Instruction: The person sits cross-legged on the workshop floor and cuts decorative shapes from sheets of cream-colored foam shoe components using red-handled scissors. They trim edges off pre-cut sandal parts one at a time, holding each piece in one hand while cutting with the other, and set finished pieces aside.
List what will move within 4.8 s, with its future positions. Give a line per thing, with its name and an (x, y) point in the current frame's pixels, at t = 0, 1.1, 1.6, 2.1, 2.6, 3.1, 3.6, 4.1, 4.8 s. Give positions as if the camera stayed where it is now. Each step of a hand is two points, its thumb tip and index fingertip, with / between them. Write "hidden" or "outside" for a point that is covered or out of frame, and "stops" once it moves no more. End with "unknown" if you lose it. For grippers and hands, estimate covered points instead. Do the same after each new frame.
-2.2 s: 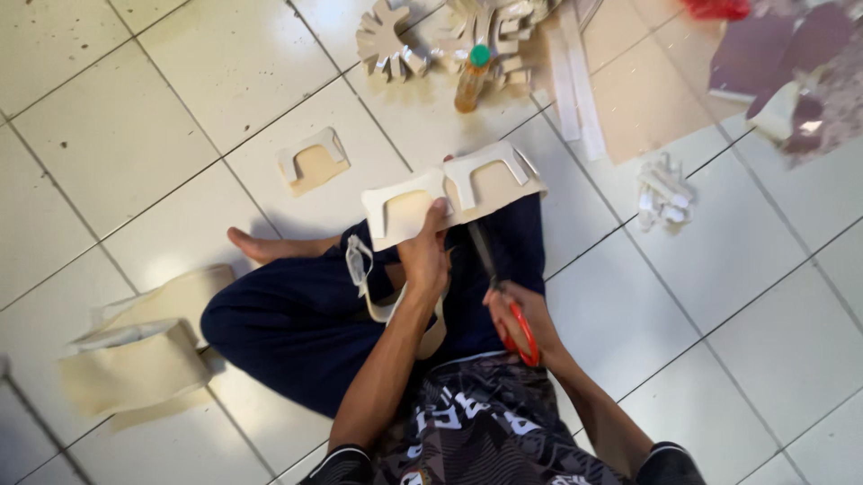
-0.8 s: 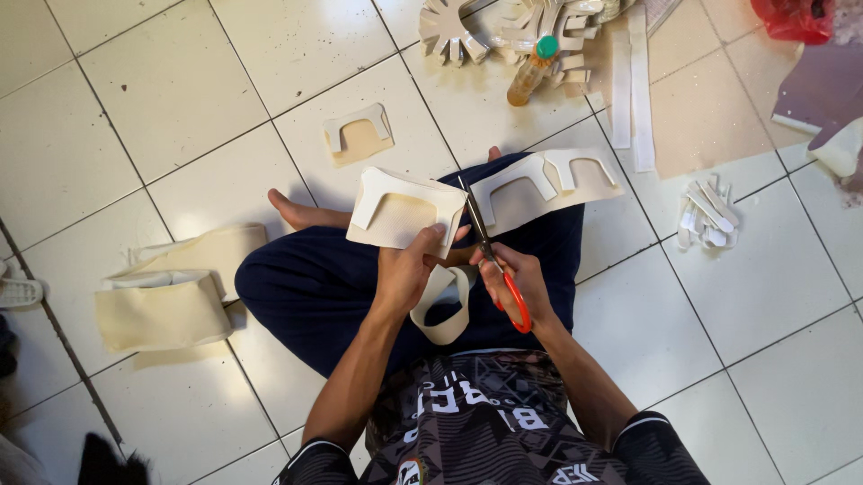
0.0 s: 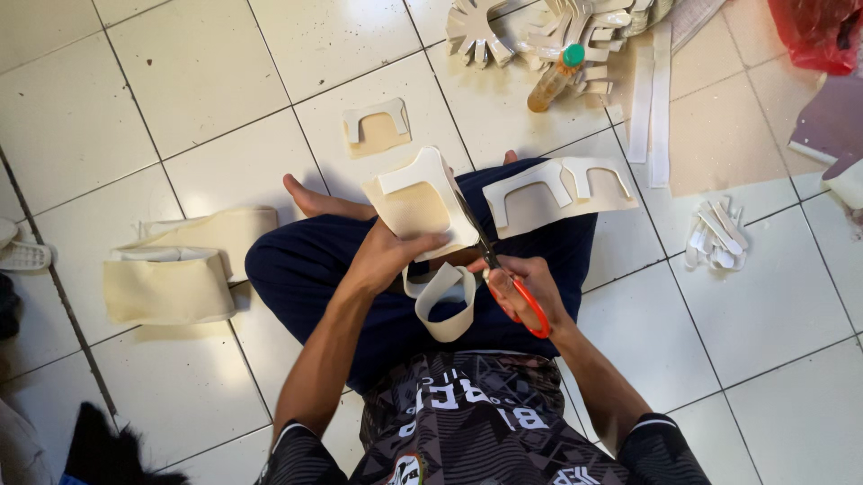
red-handled scissors: (496, 265) (495, 262) (511, 259) (574, 241) (569, 247) (546, 285) (510, 297) (507, 267) (505, 258)
cream foam sandal piece: (421, 205) (446, 245) (424, 240) (384, 112) stops
cream foam sandal piece: (526, 198) (526, 198) (526, 198) (526, 198) (479, 212) (466, 188) (453, 193) (451, 211) (421, 207)
cream foam sandal piece: (599, 185) (599, 185) (599, 185) (599, 185) (564, 207) (551, 196) (537, 181) (534, 198) (514, 203)
left hand: (441, 232)/(440, 207) (450, 212)/(447, 191) (423, 205)/(421, 180) (457, 212)/(464, 225) (446, 220)/(453, 227) (491, 189)/(488, 172) (482, 190)/(476, 179) (483, 210)/(473, 195) (453, 221)/(445, 198)
right hand: (489, 269)/(472, 269) (489, 260)/(472, 271) (503, 256)/(492, 268) (550, 245)/(578, 215) (547, 247)/(578, 209) (536, 285)/(528, 291) (500, 294)/(495, 298) (498, 265)/(509, 290) (493, 259)/(488, 265)

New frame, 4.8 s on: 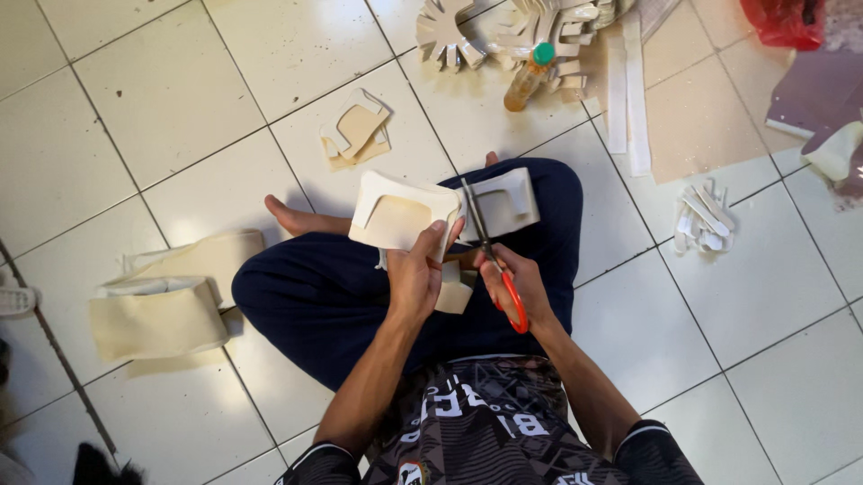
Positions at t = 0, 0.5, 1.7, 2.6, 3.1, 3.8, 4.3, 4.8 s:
red-handled scissors: (492, 259) (488, 265) (487, 268) (490, 263) (510, 247) (541, 223) (440, 238) (436, 247)
cream foam sandal piece: (402, 216) (403, 207) (424, 220) (424, 258) (371, 160) (356, 118) stops
cream foam sandal piece: (502, 203) (502, 203) (502, 203) (502, 203) (502, 203) (468, 220) (342, 206) (345, 214)
left hand: (437, 226)/(427, 204) (437, 231)/(437, 207) (453, 234)/(447, 220) (437, 224)/(436, 193) (351, 167)/(331, 153) (439, 213)/(434, 203) (371, 206)/(360, 189) (372, 211)/(359, 191)
right hand: (480, 261)/(476, 266) (491, 271)/(475, 280) (484, 274)/(462, 267) (488, 277)/(475, 277) (515, 249)/(489, 250) (517, 219)/(512, 216) (422, 240)/(423, 244) (429, 250)/(427, 268)

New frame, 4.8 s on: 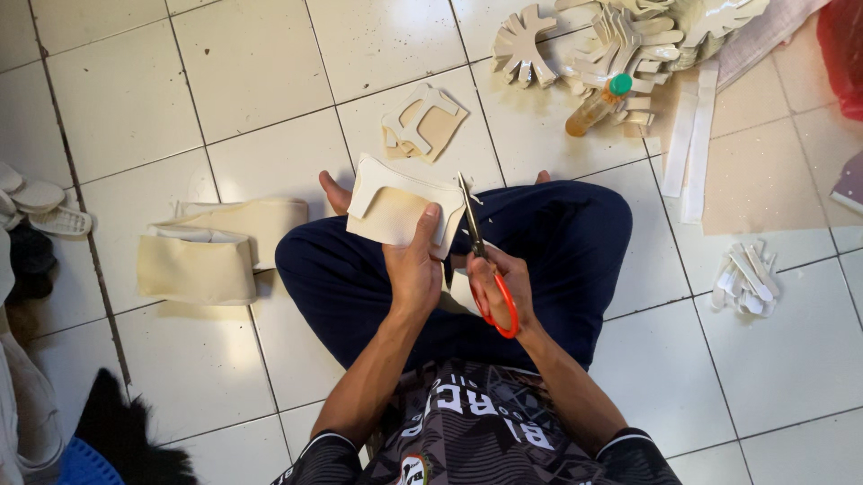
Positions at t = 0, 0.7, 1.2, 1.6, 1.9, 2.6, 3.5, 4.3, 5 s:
red-handled scissors: (481, 256) (493, 271) (496, 273) (498, 264) (500, 265) (548, 248) (486, 231) (473, 230) (495, 203)
cream foam sandal piece: (405, 207) (415, 212) (429, 224) (457, 250) (456, 253) (425, 158) (395, 77) stops
long cream foam sheet of sandal parts: (206, 255) (206, 255) (206, 255) (206, 255) (206, 255) (206, 255) (206, 255) (212, 250) (347, 233)
left hand: (429, 209)/(419, 189) (447, 234)/(441, 215) (446, 233)/(449, 213) (458, 217)/(452, 201) (461, 225)/(458, 206) (406, 164)/(407, 152) (438, 244)/(438, 225) (261, 262)/(242, 229) (455, 263)/(455, 238)
right hand: (475, 257)/(467, 275) (486, 279)/(475, 284) (485, 285)/(483, 293) (487, 266)/(481, 274) (494, 268)/(483, 279) (556, 249)/(533, 264) (479, 229)/(475, 242) (463, 226)/(462, 239) (474, 209)/(474, 190)

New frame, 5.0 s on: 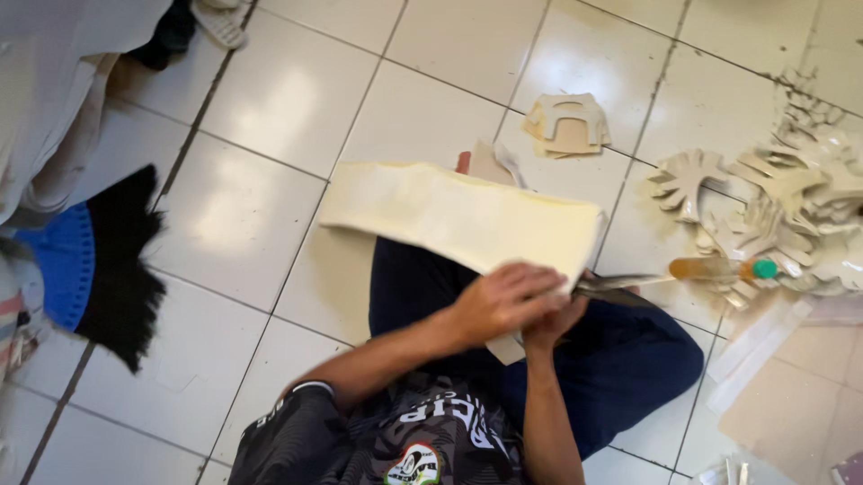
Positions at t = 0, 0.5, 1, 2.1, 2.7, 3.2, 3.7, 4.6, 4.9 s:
red-handled scissors: (588, 287) (681, 301) (696, 284) (613, 238) (645, 226) (788, 381) outside (641, 408) (564, 406)
long cream foam sheet of sandal parts: (465, 222) (531, 259) (532, 254) (553, 239) (586, 290) (787, 436) (767, 386) (692, 376) (687, 363)
left hand: (537, 313)/(561, 296) (433, 200)/(437, 183) (457, 179)/(436, 159) (536, 234)/(538, 201) (447, 406)/(480, 409) (581, 331)/(600, 303) (656, 320)/(686, 290) (553, 283)/(556, 279) (566, 290)/(567, 276)
right hand: (571, 280)/(574, 262) (653, 297)/(659, 283) (672, 289)/(657, 282) (582, 232)/(570, 220) (641, 210)/(632, 203) unknown

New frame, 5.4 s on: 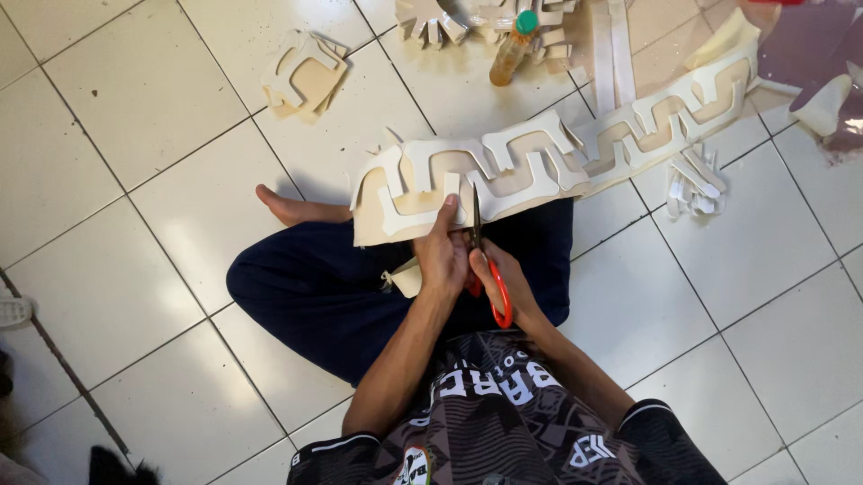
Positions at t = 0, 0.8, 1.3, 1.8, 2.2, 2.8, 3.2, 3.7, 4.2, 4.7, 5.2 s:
red-handled scissors: (481, 256) (502, 236) (516, 221) (516, 229) (495, 240) (494, 269) (437, 275) (467, 249) (448, 230) (443, 279) (429, 271)
long cream foam sheet of sandal parts: (560, 159) (568, 149) (580, 145) (581, 145) (585, 146) (559, 154) (542, 158) (540, 156) (538, 156) (537, 150) (553, 151)
cream foam sandal piece: (384, 186) (387, 106) (436, 104) (442, 103) (433, 114) (364, 148) (367, 187) (349, 175) (353, 187) (359, 180) (383, 200)
left hand: (449, 201)/(441, 190) (434, 201)/(432, 177) (433, 206)/(433, 169) (416, 180)/(415, 144) (429, 195)/(418, 161) (373, 186)/(360, 158) (386, 220)/(373, 202) (366, 215)/(354, 182) (359, 214)/(347, 180) (340, 187)/(337, 172) (379, 214)/(371, 198)
right hand: (475, 253)/(466, 262) (496, 236)/(487, 247) (512, 227)/(505, 240) (501, 241)/(507, 243) (478, 236)/(469, 243) (457, 255)/(455, 261) (420, 248)/(419, 268) (445, 248)/(443, 258) (438, 242)/(456, 252) (437, 278)/(434, 288) (425, 270)/(421, 287)

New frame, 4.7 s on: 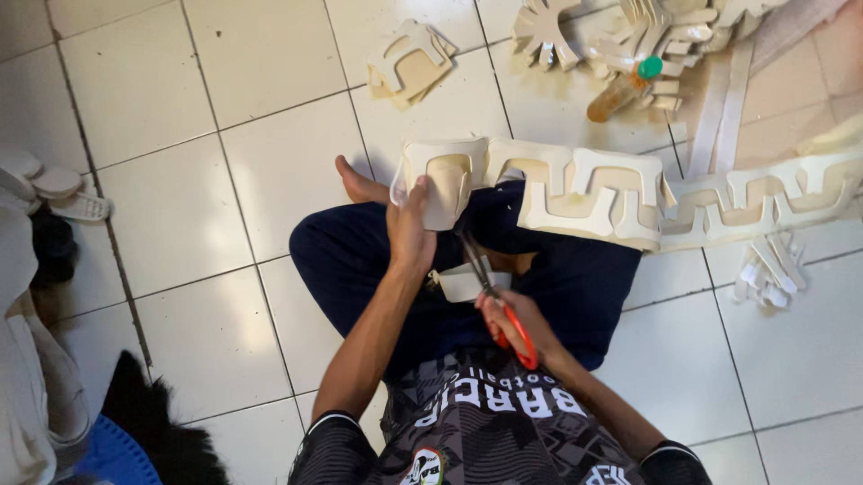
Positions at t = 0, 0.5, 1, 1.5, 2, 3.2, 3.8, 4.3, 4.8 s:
red-handled scissors: (492, 296) (481, 285) (488, 280) (553, 275) (535, 202) (469, 220) (481, 219) (477, 226) (487, 238)
long cream foam sheet of sandal parts: (634, 199) (650, 205) (651, 202) (660, 202) stops
cream foam sandal piece: (441, 179) (458, 204) (454, 200) (494, 223) (457, 229) (368, 173) (392, 190) (378, 189) (385, 177)
left hand: (422, 181)/(421, 166) (451, 216)/(447, 199) (441, 212)/(449, 204) (476, 247)/(504, 207) (453, 227)/(460, 235) (403, 146)/(404, 142) (425, 174)/(335, 159) (417, 176)/(405, 156) (426, 199)/(412, 175)
right hand: (487, 294)/(480, 302) (479, 283)/(468, 297) (489, 277)/(480, 297) (554, 270)/(534, 282) (501, 223)/(512, 204) (457, 227)/(456, 233) (473, 224)/(468, 237) (475, 236)/(461, 239) (484, 244)/(468, 245)

